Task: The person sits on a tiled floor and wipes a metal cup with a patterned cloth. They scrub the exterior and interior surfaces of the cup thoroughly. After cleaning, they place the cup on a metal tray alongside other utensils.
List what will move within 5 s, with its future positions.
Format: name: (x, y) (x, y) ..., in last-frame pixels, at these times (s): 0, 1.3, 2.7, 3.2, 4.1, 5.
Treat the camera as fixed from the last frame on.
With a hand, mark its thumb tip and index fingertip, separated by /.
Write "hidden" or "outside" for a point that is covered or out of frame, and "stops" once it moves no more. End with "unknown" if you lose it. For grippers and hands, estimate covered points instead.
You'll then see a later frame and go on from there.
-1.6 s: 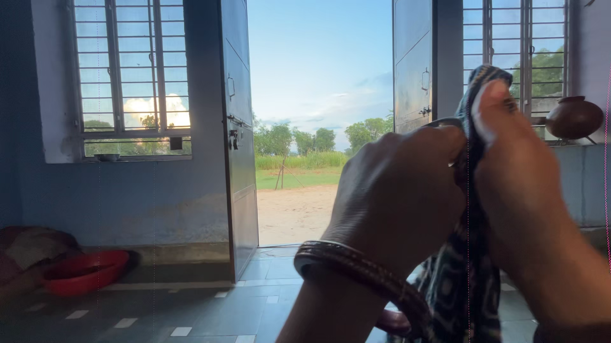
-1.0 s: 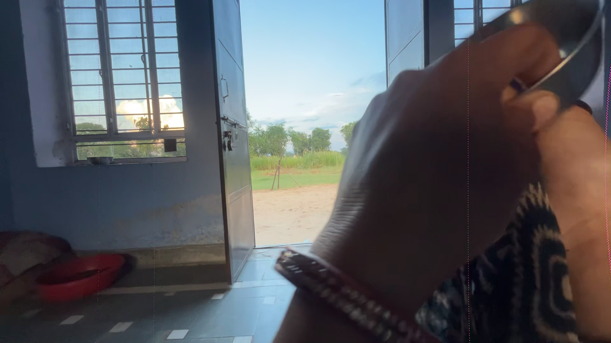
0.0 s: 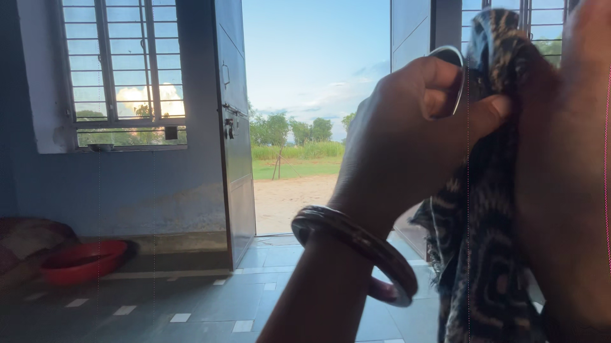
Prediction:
small steel bowl: (458, 84) (485, 68) (466, 75) (425, 107) (454, 47) (423, 127)
dark patterned cloth: (482, 200) (487, 210) (514, 203) (465, 226) (440, 242) (468, 238)
left hand: (498, 107)/(469, 104) (503, 82)/(492, 92) (423, 32)/(454, 46) (368, 67)/(331, 74) (416, 29)/(459, 55) (405, 109)/(410, 128)
right hand: (592, 1)/(451, 75) (574, 56)/(519, 66) (531, 44)/(489, 69) (492, 71)/(467, 96) (439, 77)/(376, 106) (475, 101)/(447, 127)

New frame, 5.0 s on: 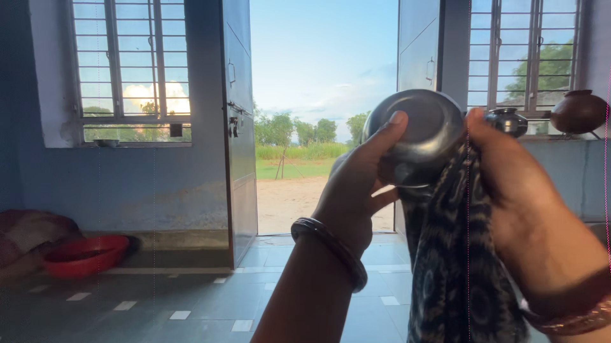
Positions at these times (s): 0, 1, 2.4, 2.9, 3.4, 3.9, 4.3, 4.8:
small steel bowl: (416, 136) (463, 104) (409, 100) (396, 120) (405, 124) (438, 144) (456, 133) (432, 159)
dark patterned cloth: (458, 243) (465, 268) (441, 224) (430, 247) (469, 236) (472, 257) (430, 239) (420, 247)
left hand: (397, 119)/(405, 136) (491, 147)/(464, 116) (406, 91)/(361, 113) (394, 95)/(416, 128) (345, 95)/(394, 112) (484, 195)/(454, 178) (371, 151)/(378, 160) (424, 112)/(429, 119)
right hand: (467, 112)/(440, 136) (499, 83)/(475, 95) (419, 128)/(422, 133) (385, 163)/(383, 173) (460, 96)/(441, 114) (483, 101)/(460, 111) (511, 95)/(480, 106) (464, 128)/(439, 141)

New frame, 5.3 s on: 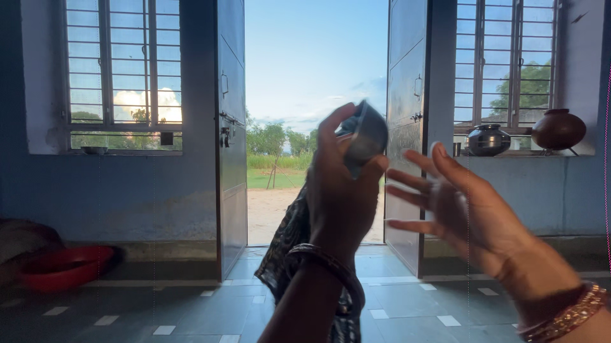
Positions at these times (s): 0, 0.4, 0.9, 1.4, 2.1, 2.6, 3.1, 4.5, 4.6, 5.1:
small steel bowl: (365, 138) (443, 139) (445, 140) (434, 153) (427, 154) (414, 162) (456, 131) (457, 140) (457, 148) (432, 157)
dark patterned cloth: (298, 238) (379, 168) (370, 163) (371, 166) (348, 190) (322, 237) (394, 162) (372, 308) (377, 315) (380, 316)
left hand: (381, 158)/(352, 108) (446, 189)/(445, 128) (486, 213)/(430, 111) (437, 226)/(417, 137) (433, 168)/(443, 123) (424, 151)/(403, 148) (480, 192)/(449, 192) (497, 167)/(455, 150) (509, 174)/(458, 149) (482, 184)/(456, 166)
right hand: (441, 146)/(404, 159) (484, 119)/(423, 141) (490, 126)/(440, 124) (480, 141)/(419, 142) (487, 130)/(418, 136) (462, 143)/(391, 146) (525, 183)/(453, 140) (490, 108)/(431, 111) (484, 117)/(422, 118) (458, 127)/(407, 145)

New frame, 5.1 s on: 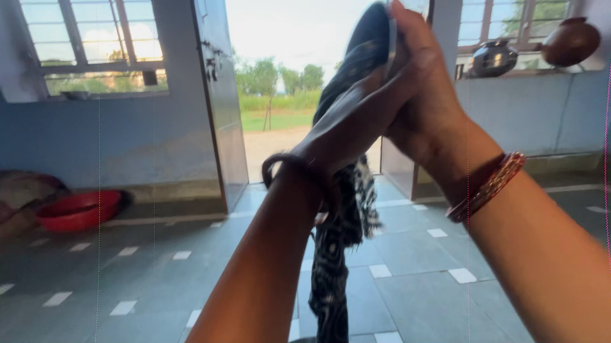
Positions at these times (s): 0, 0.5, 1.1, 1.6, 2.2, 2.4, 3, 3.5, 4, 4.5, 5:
small steel bowl: (384, 43) (332, 223) (328, 314) (326, 307) (329, 309) (327, 309) (326, 302) (329, 299) (314, 308) (337, 294) (332, 296)
dark patterned cloth: (339, 195) (315, 338) outside outside (292, 332) (288, 336) (299, 323) outside outside (307, 326) outside
left hand: (423, 63)/(418, 63) (357, 239)/(353, 220) outside/(340, 337) (347, 338)/(339, 332) outside/(330, 334) outside outside/(344, 315) (338, 328)/(334, 331) (296, 277)/(308, 311) (369, 334)/(355, 311) (352, 337)/(338, 342)
right hand: (403, 2)/(365, 35) (338, 206)/(321, 223) (328, 301)/(315, 315) (334, 298)/(332, 328) (339, 294)/(316, 322) (338, 295)/(318, 317) (338, 288)/(312, 312) (339, 292)/(323, 316) (311, 342)/(327, 283) (357, 281)/(337, 289) (353, 286)/(334, 298)

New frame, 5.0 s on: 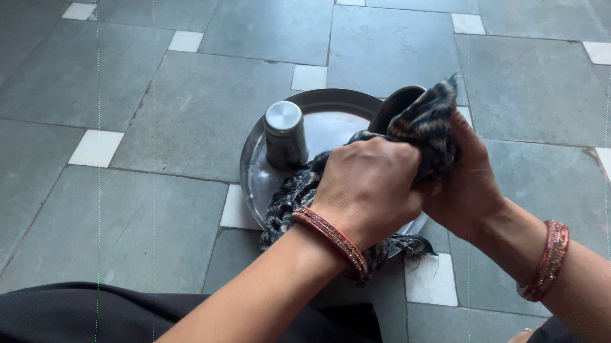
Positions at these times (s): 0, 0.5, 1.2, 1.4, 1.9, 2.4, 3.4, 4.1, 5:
small steel bowl: (403, 119) (413, 116) (401, 149) (368, 156) (413, 128) (389, 133) (368, 146) (421, 109) (388, 123)
dark patterned cloth: (320, 176) (354, 149) (349, 228) (345, 233) (355, 222) (353, 222) (348, 228) (328, 166) (336, 156)
left hand: (434, 188)/(402, 187) (451, 187)/(405, 169) (397, 96)/(400, 135) (345, 97)/(338, 132) (410, 111)/(382, 100) (417, 134)/(379, 168) (386, 119)/(337, 91) (471, 186)/(414, 98) (483, 211)/(434, 103)
right hand: (455, 108)/(403, 122) (452, 100)/(381, 122) (429, 105)/(386, 150) (408, 123)/(375, 149) (436, 117)/(420, 119) (399, 137)/(383, 139) (381, 155)/(365, 145) (431, 113)/(419, 111) (415, 130)/(403, 127)

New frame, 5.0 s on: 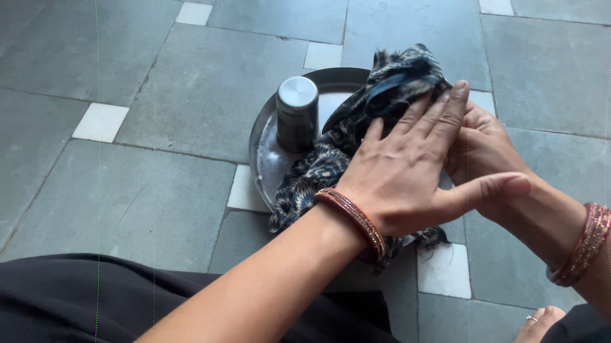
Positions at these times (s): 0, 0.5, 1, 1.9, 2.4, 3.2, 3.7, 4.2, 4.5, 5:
small steel bowl: (405, 105) (384, 114) (392, 113) (405, 111) (423, 116) (460, 94) (392, 134) (443, 109) (431, 108) (409, 106)
dark patterned cloth: (348, 138) (350, 221) (363, 226) (361, 219) (331, 157) (326, 166) (355, 210) (330, 155) (318, 171) (360, 215)
left hand: (505, 198)/(456, 84) (431, 106)/(373, 60) (475, 140)/(412, 69) (468, 126)/(387, 44) (491, 117)/(397, 52) (448, 91)/(365, 49) (368, 62)/(347, 89) (509, 124)/(399, 71) (468, 113)/(403, 59) (417, 68)/(355, 53)
right hand: (433, 113)/(420, 110) (387, 148)/(378, 131) (408, 132)/(400, 108) (404, 133)/(394, 118) (411, 130)/(406, 119) (462, 81)/(448, 86) (393, 126)/(382, 111) (439, 96)/(407, 96) (431, 106)/(400, 110) (405, 108)/(390, 101)

